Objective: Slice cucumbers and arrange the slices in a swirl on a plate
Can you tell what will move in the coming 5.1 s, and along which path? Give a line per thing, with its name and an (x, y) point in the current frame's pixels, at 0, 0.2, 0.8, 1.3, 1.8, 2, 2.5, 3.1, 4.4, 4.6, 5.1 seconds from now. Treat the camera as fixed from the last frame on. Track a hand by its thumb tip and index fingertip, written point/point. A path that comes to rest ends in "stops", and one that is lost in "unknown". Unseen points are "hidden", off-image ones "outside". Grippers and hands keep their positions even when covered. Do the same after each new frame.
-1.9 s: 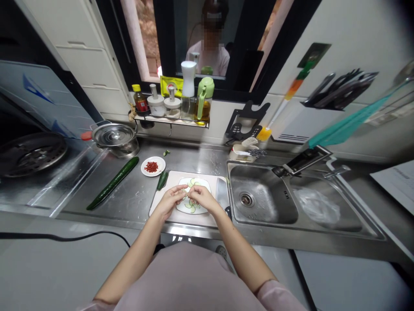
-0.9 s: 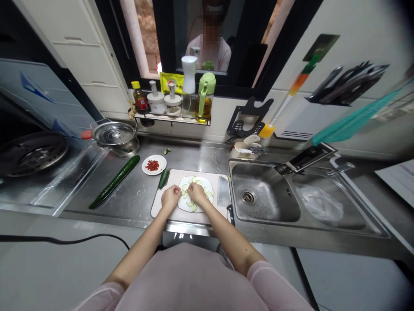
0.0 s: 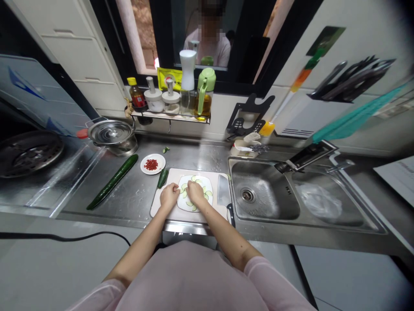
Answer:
small red chili piece: hidden hidden hidden hidden hidden hidden hidden hidden hidden (167, 163) (192, 173)
left hand: (177, 190)/(178, 188) (178, 190)/(178, 188) (183, 188)/(180, 187) (184, 189)/(181, 188) (174, 178)/(173, 178) (158, 171)/(158, 171) (148, 163)/(149, 162) (157, 160)/(156, 159) (156, 161)/(157, 164) (167, 160)/(169, 163) (190, 172)/(191, 177)
right hand: (188, 187)/(188, 186) (188, 187)/(189, 186) (199, 184)/(199, 184) (212, 185)/(211, 186) (219, 188)/(218, 190) (223, 191)/(222, 192) (224, 192)/(224, 193) (226, 195)/(225, 197) (215, 191)/(213, 194) (207, 183)/(206, 185) (196, 175)/(193, 174)

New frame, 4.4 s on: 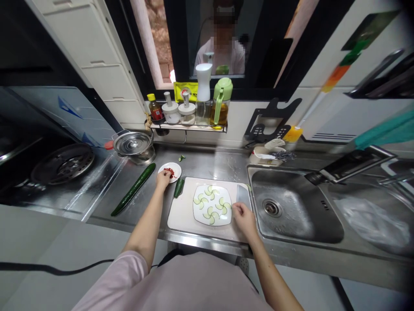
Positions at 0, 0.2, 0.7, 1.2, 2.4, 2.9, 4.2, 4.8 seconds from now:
small red chili piece: hidden (183, 174) (209, 186) (211, 190) stops
left hand: (172, 171)/(173, 174) (183, 170)/(185, 173) (207, 184)/(207, 189) (210, 188)/(209, 194) (209, 190)/(209, 190) (210, 190)/(209, 190) (166, 169)/(167, 169) (174, 175)/(176, 176)
right hand: (234, 205)/(232, 207) (225, 197)/(224, 198) (213, 188)/(210, 187) (213, 190)/(213, 193) (213, 190)/(212, 191) (214, 190)/(214, 190) (233, 195)/(233, 199) (235, 200)/(234, 204)

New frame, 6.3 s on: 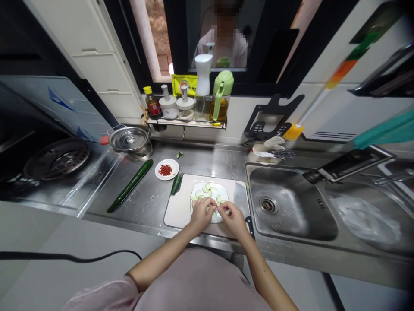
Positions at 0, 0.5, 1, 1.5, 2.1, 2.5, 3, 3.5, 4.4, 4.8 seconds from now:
small red chili piece: (217, 206) (215, 209) (217, 217) (222, 203) stops
left hand: (214, 205)/(216, 208) (214, 209)/(215, 211) (214, 216)/(215, 219) (215, 201)/(215, 202) (218, 201)/(217, 202) (218, 202)/(217, 202) (218, 201)/(217, 201) (214, 198)/(213, 197) (159, 173)/(159, 172) (159, 172)/(158, 171)
right hand: (218, 207)/(219, 210) (218, 210)/(218, 213) (219, 218)/(218, 221) (224, 204)/(224, 207) (222, 203)/(222, 204) (223, 203)/(222, 204) (223, 202)/(223, 203) (230, 202)/(229, 205) (232, 207)/(232, 210) (233, 209)/(233, 211)

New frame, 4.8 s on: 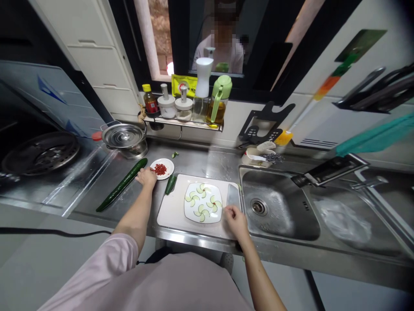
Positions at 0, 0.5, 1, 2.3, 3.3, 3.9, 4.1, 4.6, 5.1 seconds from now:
small red chili piece: hidden (154, 169) (193, 188) (197, 208) (201, 211) stops
left hand: (153, 171)/(153, 170) (151, 169)/(152, 169) (193, 188)/(193, 189) (195, 209)/(197, 207) (198, 210)/(200, 211) (199, 210)/(200, 211) (200, 210)/(200, 211) (199, 208)/(200, 208) (163, 166)/(163, 165)
right hand: (227, 209)/(225, 211) (226, 210)/(224, 213) (219, 206)/(219, 209) (207, 213)/(206, 215) (203, 211)/(203, 215) (204, 211)/(204, 214) (206, 211)/(205, 213) (209, 209)/(208, 211) (213, 208)/(211, 211)

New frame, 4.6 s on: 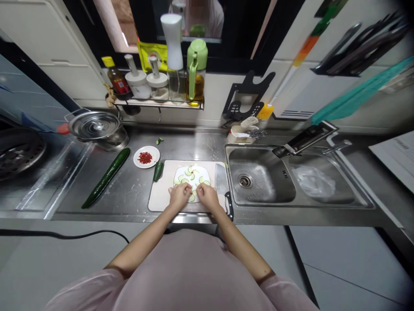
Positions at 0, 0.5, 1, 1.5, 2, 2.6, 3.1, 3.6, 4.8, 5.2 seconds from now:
small red chili piece: hidden hidden hidden (141, 151) (177, 166) (183, 179) (185, 182) (180, 179) stops
left hand: (189, 189)/(191, 189) (147, 154)/(148, 152) (141, 154)/(143, 152) (140, 150)/(139, 151) (178, 165)/(176, 164) (185, 180)/(182, 176) (175, 182)/(175, 178) (177, 179)/(177, 176) (179, 180)/(180, 179) (179, 180)/(181, 180)
right hand: (199, 189)/(198, 190) (202, 187)/(200, 190) (205, 188)/(203, 191) (208, 189)/(206, 192) (202, 187)/(200, 190) (187, 182)/(186, 183) (188, 183)/(187, 185) (184, 179)/(183, 181) stops

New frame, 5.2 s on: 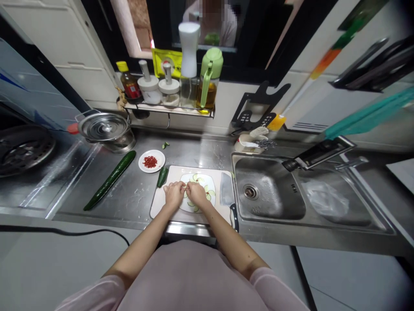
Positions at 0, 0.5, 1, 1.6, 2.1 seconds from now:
left hand: (183, 188)/(185, 188) (178, 184)/(179, 181) (180, 202)/(175, 196) (182, 204)/(180, 197) (182, 207)/(177, 196)
right hand: (188, 188)/(187, 189) (210, 187)/(208, 187) (216, 205)/(216, 200) (215, 204)/(216, 199) (221, 205)/(220, 198)

